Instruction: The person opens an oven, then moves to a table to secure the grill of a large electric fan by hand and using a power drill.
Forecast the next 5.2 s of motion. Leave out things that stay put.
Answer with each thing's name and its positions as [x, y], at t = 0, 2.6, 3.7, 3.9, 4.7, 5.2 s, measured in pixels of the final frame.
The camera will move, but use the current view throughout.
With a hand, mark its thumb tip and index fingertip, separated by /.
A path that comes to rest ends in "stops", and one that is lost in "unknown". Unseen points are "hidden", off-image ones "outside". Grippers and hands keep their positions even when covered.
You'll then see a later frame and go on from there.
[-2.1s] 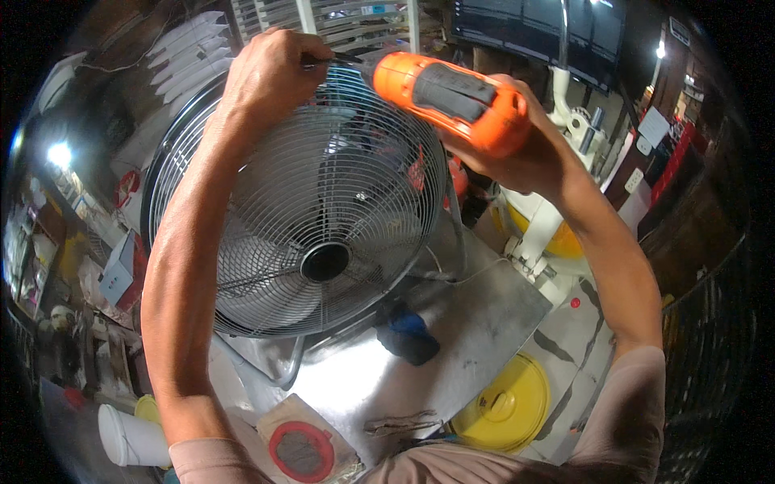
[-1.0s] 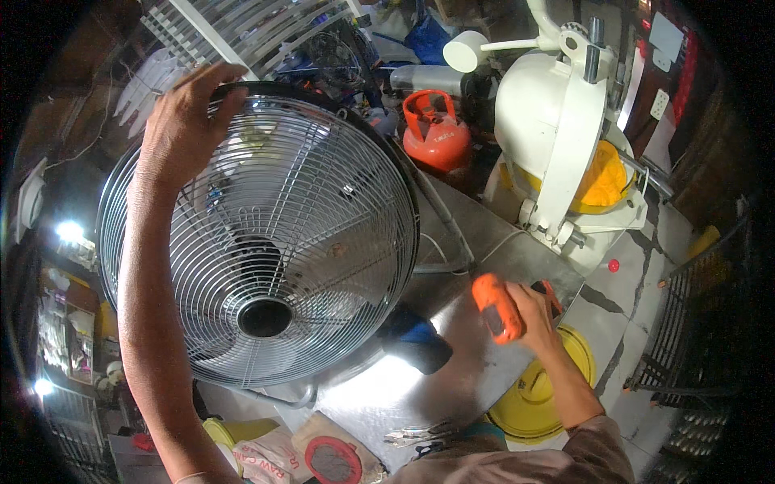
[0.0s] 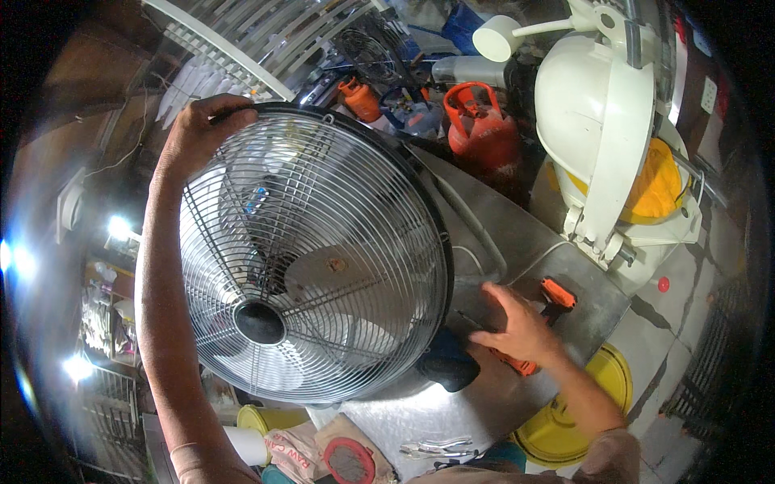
large electric fan with wire grill: [297, 257] [299, 299] stops
small metal screw: hidden hidden hidden [563, 409] [526, 465] [533, 455]
left hand: [252, 113]/[249, 103] [273, 74]/[270, 64] unknown
right hand: [481, 336]/[486, 298] [566, 403]/[571, 395] [555, 415]/[560, 412] [559, 408]/[565, 406] [533, 464]/[536, 463] [533, 460]/[539, 453]

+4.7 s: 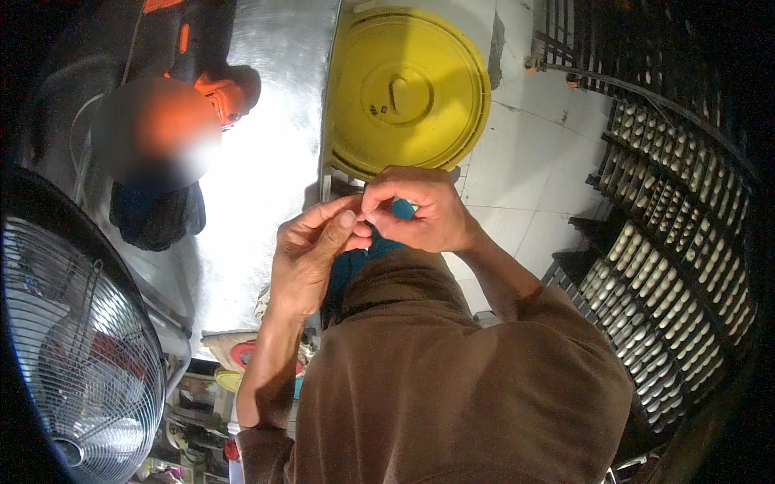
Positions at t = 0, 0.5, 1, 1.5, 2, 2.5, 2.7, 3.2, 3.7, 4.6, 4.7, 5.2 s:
large electric fan with wire grill: [79, 345] [79, 345] [79, 345] [79, 345] [79, 345] [79, 345] [79, 345] [79, 345] [79, 345] [79, 345] [53, 322] [102, 307]
small metal screw: [364, 219] [364, 197] [347, 209] [298, 194] [171, 373] [180, 416] [184, 390] [110, 327] [51, 299] hidden hidden hidden
small metal washer: [383, 109] [383, 109] [381, 112] [339, 144] [169, 340] [184, 407] hidden hidden hidden hidden hidden hidden
left hand: [344, 216]/[353, 202] [357, 206]/[356, 187] [345, 210]/[344, 203] [285, 198]/[294, 187] [167, 389]/[152, 357] [185, 413]/[163, 392] [183, 388]/[171, 371] [119, 332]/[111, 322] [69, 314]/[58, 304] [142, 376]/[135, 377] [149, 423]/[146, 425] [142, 467]/[140, 462]
right hand: [376, 209]/[375, 206] [373, 200]/[369, 188] [388, 118]/[379, 104] [384, 111]/[381, 105] [190, 362]/[161, 356] [187, 420]/[152, 435] [196, 395]/[152, 394] [118, 328]/[94, 306] [50, 294]/[34, 266] [40, 220]/[44, 173] [36, 186]/[49, 144] [70, 369]/[80, 349]

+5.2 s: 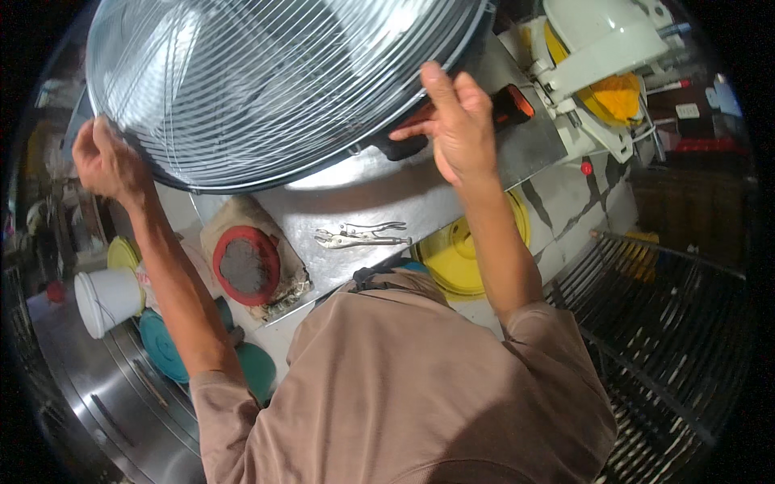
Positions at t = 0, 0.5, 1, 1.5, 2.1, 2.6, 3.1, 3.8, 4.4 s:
large electric fan with wire grill: [285, 73] [235, 78] [213, 79] [199, 72] [208, 76] [273, 54] [273, 54] [273, 54] [267, 68]
small metal screw: hidden hidden [207, 261] [189, 270] [205, 273] [237, 239] [387, 202] [387, 160] [379, 118]
left hand: [95, 123]/[95, 123] [94, 174]/[89, 167] [205, 275]/[201, 257] [175, 286]/[178, 260] [196, 287]/[200, 256] [230, 266]/[224, 240] [376, 216]/[375, 198] [361, 187]/[383, 152] [366, 142]/[368, 118]
right hand: [429, 68]/[417, 77] [457, 31]/[429, 35] [438, 37]/[422, 40] [422, 67]/[493, 19] [391, 130]/[382, 51] [490, 110]/[506, 84] [398, 215]/[391, 191] [410, 158]/[399, 146] [403, 120]/[382, 102]

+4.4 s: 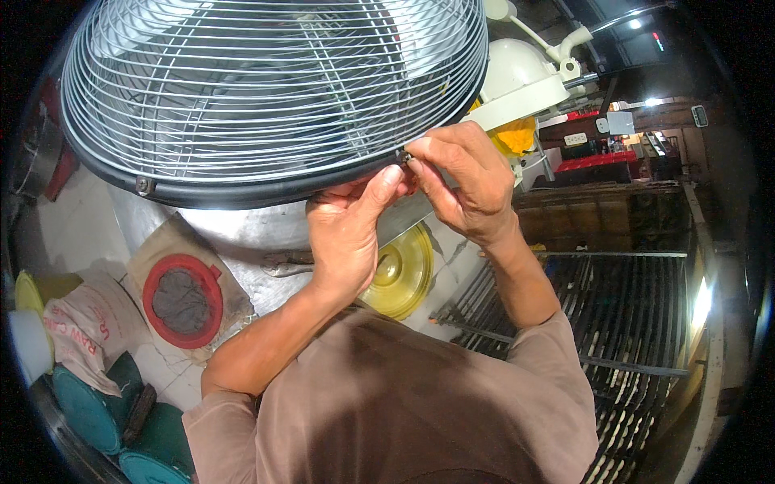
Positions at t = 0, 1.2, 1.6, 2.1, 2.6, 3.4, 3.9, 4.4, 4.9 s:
left hand: [390, 174]/[390, 155] [389, 171]/[389, 155] [394, 170]/[395, 151] [392, 162]/[397, 148] [397, 165]/[395, 143] [399, 171]/[404, 151] [402, 170]/[405, 150] [401, 171]/[405, 146] [399, 156]/[404, 141]
right hand: [418, 161]/[420, 146] [419, 160]/[422, 140] [416, 164]/[415, 141] [420, 159]/[417, 141] [429, 166]/[418, 138] [425, 147]/[421, 133] [434, 158]/[428, 136] [429, 159]/[424, 138] [425, 161]/[418, 137]

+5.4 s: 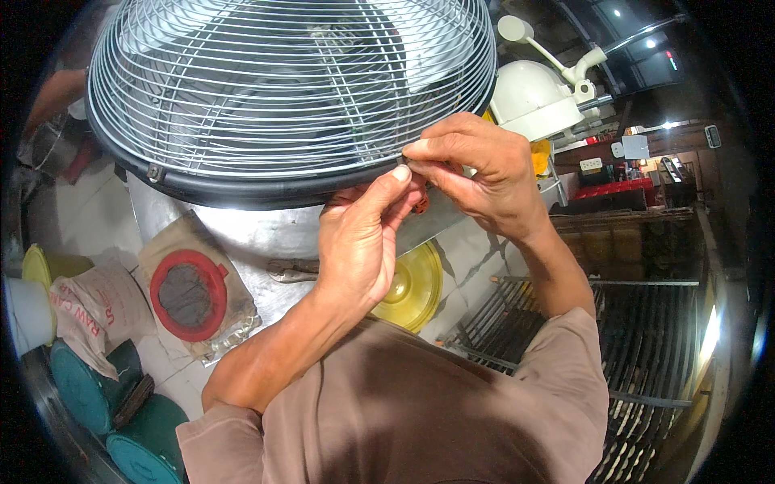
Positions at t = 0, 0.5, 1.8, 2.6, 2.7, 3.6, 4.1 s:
orange and black cordless drill: [420, 202] [420, 202] [420, 202] [408, 187] [408, 192] [631, 175] [616, 152]
large electric fan with wire grill: [291, 87] [294, 90] [297, 97] [340, 84] [332, 79] [305, 88] [301, 88]
right hand: [423, 167]/[412, 149] [424, 165]/[417, 150] [422, 168]/[429, 151] [413, 188]/[402, 167] [417, 193]/[407, 168] [621, 232]/[641, 177] [605, 213]/[619, 156]

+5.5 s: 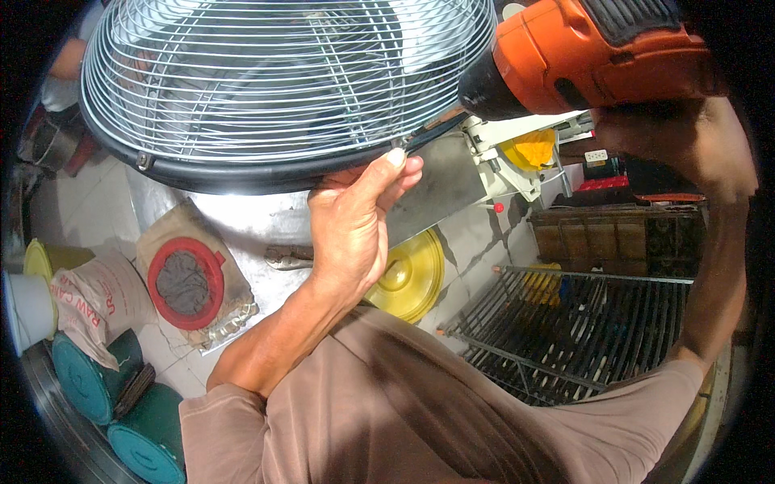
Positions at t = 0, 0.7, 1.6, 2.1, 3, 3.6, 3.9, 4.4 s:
orange and black cordless drill: [593, 58] [603, 79] [634, 141] [625, 140] [625, 146] [630, 179] [629, 191] [626, 196]
right hand: [599, 102]/[595, 43] [582, 124]/[583, 62] [625, 205]/[639, 144] [608, 208]/[626, 140] [611, 209]/[634, 142] [611, 223]/[639, 154] [610, 218]/[640, 145] [606, 223]/[636, 146]

